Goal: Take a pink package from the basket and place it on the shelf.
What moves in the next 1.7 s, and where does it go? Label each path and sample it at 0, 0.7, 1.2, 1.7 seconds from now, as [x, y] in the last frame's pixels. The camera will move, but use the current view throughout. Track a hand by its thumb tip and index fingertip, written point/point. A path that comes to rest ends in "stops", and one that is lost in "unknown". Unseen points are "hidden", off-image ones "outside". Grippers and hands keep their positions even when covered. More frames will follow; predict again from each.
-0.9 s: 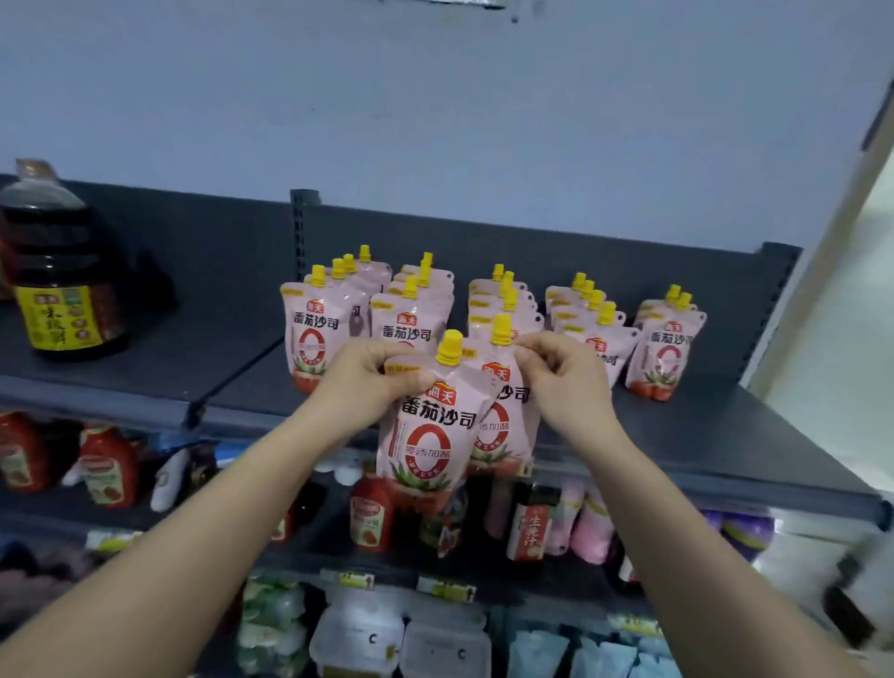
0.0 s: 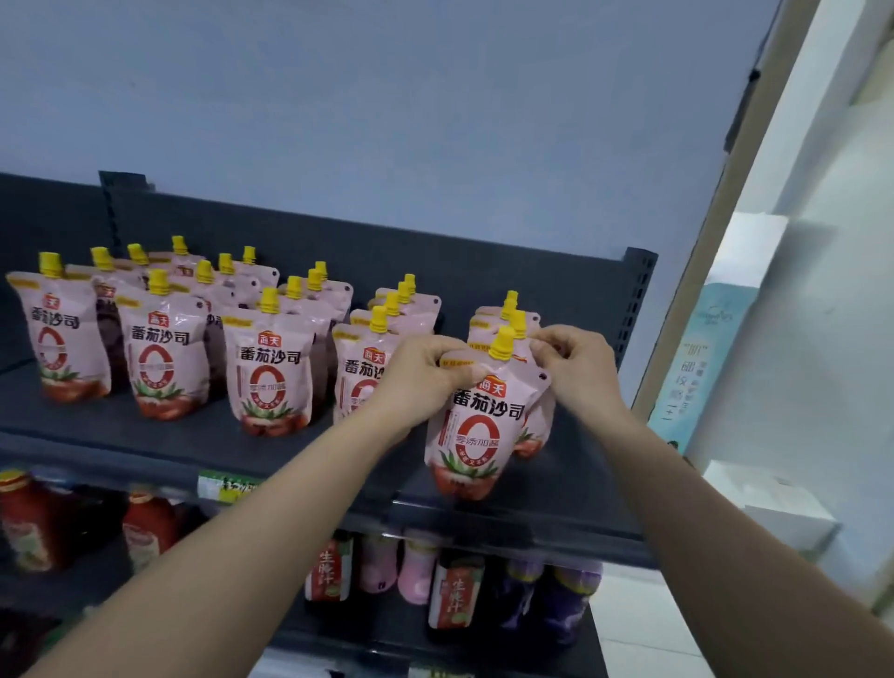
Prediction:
pink ketchup pouch with yellow cap: [479, 422] [493, 408] stops
pink ketchup pouch with yellow cap: [532, 391] [515, 352] [519, 345] [521, 345]
left hand: [482, 371]/[492, 364] [490, 367]/[498, 358] [488, 375]/[491, 352] [480, 360]/[484, 312]
right hand: [535, 341]/[522, 343] [524, 342]/[514, 338] [528, 344]/[528, 338] [539, 326]/[539, 323]

